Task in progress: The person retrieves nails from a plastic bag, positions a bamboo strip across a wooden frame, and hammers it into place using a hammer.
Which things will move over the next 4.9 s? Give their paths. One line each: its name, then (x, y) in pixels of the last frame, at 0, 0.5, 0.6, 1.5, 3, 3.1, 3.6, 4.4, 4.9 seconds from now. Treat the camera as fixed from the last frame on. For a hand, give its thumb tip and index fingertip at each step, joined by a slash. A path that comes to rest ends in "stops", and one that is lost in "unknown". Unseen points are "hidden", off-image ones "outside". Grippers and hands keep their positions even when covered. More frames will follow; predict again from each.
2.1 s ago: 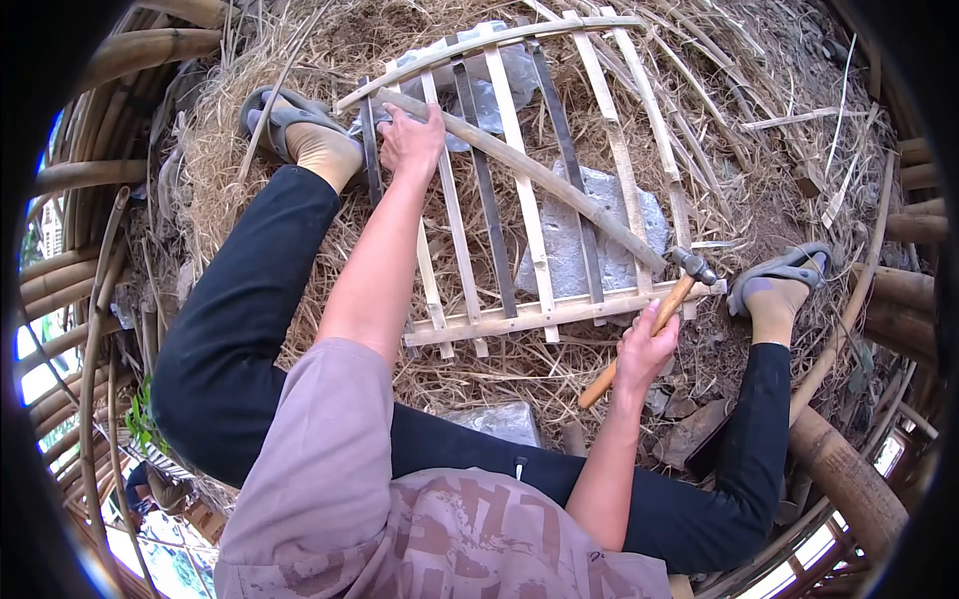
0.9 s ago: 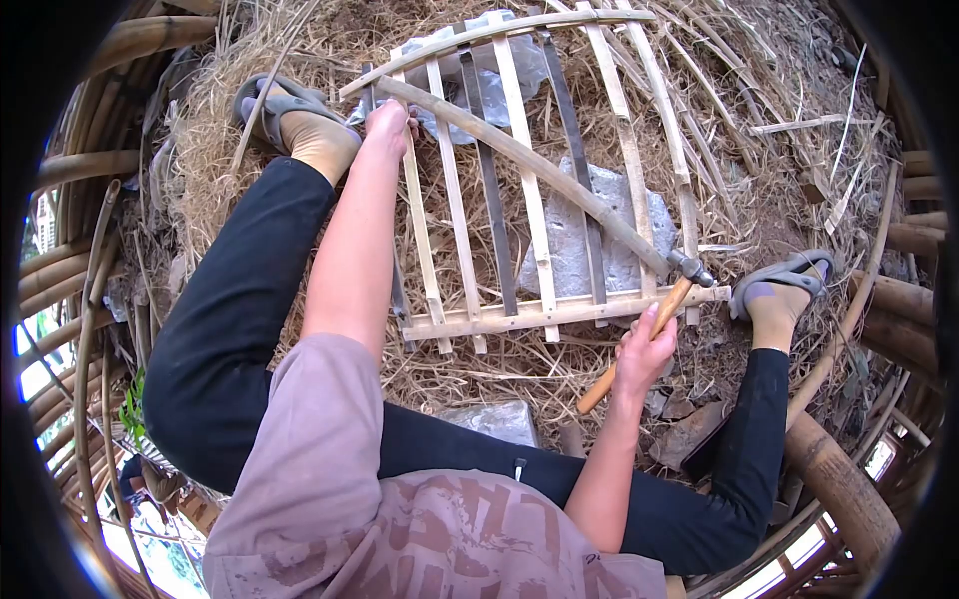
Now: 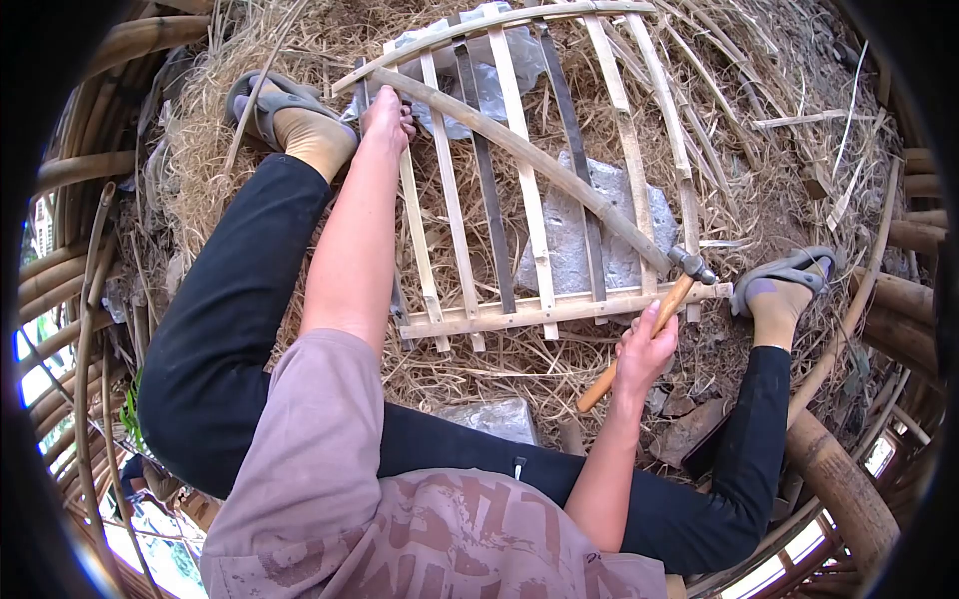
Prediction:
hammer with wooden handle: (659, 317) (661, 319) (664, 320) (706, 227) (767, 272) (760, 277) (748, 300) (711, 396) (687, 433)
slatted bamboo frame: (524, 184) (528, 182) (531, 184) (530, 188) (541, 182) (543, 180) (566, 172) (633, 176) (830, 190)
long bamboo brace strip: (527, 154) (532, 157) (534, 158) (535, 153) (548, 148) (546, 149) (572, 143) (648, 170) (724, 110)
left hand: (390, 86)/(401, 98) (389, 77)/(403, 97) (389, 76)/(403, 95) (382, 65)/(395, 84) (408, 36)/(415, 59) (404, 35)/(411, 56) outside/(420, 14) outside unknown
right hand: (655, 304)/(646, 316) (657, 304)/(646, 317) (660, 304)/(648, 317) (700, 229)/(705, 235) (758, 245)/(751, 264) (750, 253)/(742, 266) (747, 263)/(735, 263) (727, 355)/(713, 350) (728, 390)/(713, 377)

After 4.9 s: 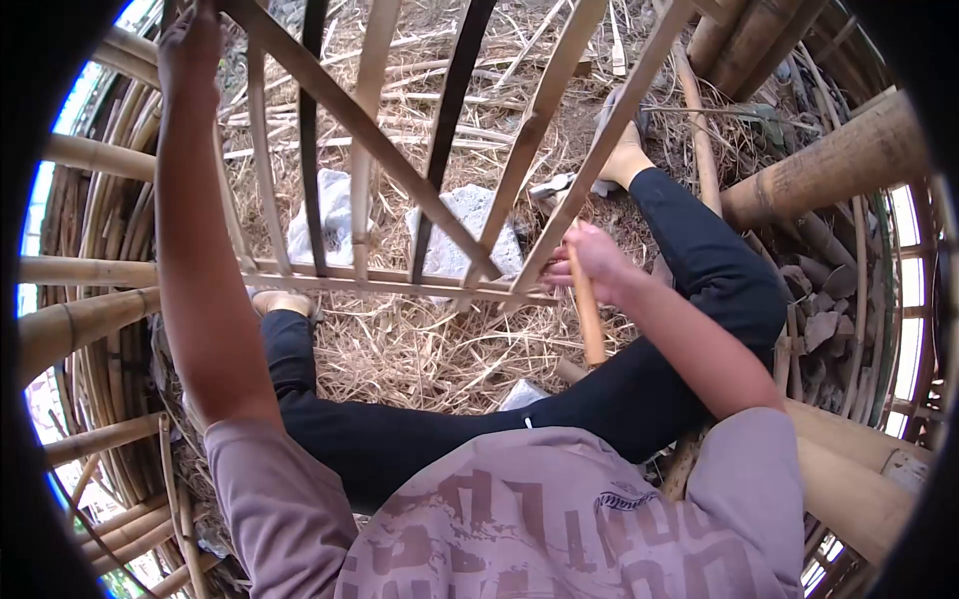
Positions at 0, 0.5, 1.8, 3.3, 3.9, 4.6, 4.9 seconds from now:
hammer with wooden handle: (580, 277) (550, 287) (581, 225) (565, 252) (558, 248) (528, 243) (529, 240)
slatted bamboo frame: (382, 127) (388, 89) (436, 161) (439, 194) (439, 200) (418, 194) (422, 195)
long bamboo brace strip: (375, 142) (302, 96) (404, 164) (439, 188) (435, 185) (412, 185) (414, 186)
right hand: (562, 227)/(553, 232) (547, 238)/(533, 246) (574, 201)/(564, 211) (526, 253)/(557, 241) (517, 253)/(552, 239) (486, 249)/(525, 234) (489, 247)/(527, 234)

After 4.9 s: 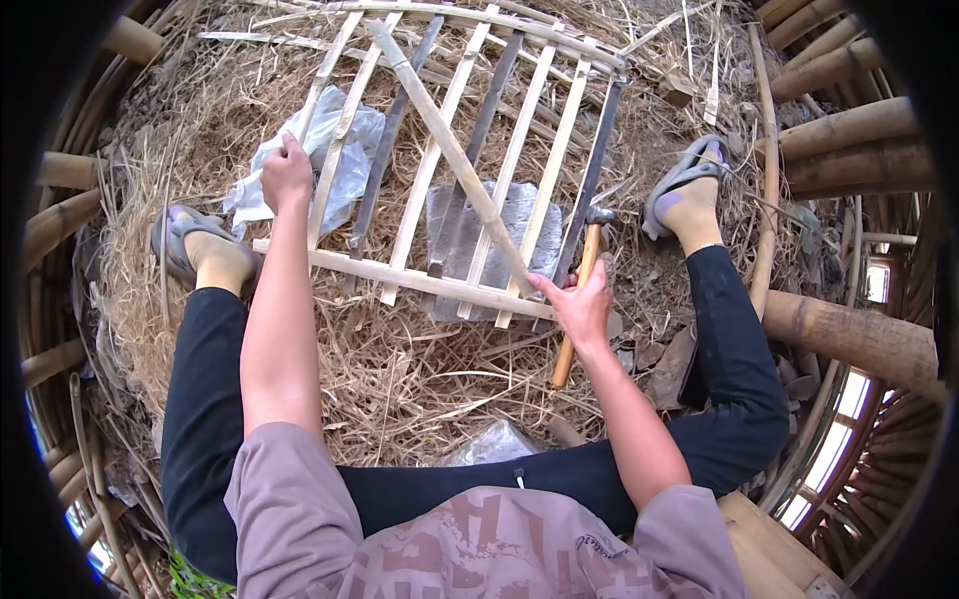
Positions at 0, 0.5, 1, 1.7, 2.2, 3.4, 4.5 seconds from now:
slatted bamboo frame: (450, 165) (447, 168) (452, 173) (461, 169) (434, 173) (428, 180) (428, 180)
left hand: (288, 133)/(290, 155) (288, 140)/(291, 160) (299, 141)/(298, 160) (527, 234)/(474, 158) (530, 245)/(483, 167) (279, 179)/(277, 173) (296, 195)/(288, 192)

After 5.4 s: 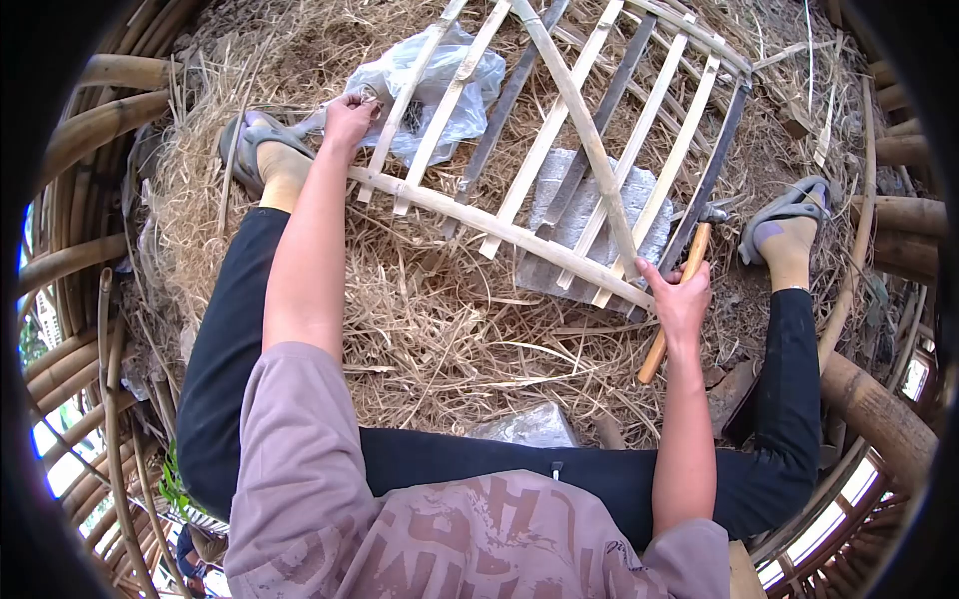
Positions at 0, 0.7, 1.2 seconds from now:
small metal nail: (364, 97) (323, 81) (250, 50)
left hand: (377, 99)/(375, 101) (328, 83)/(326, 85) (246, 56)/(243, 49)

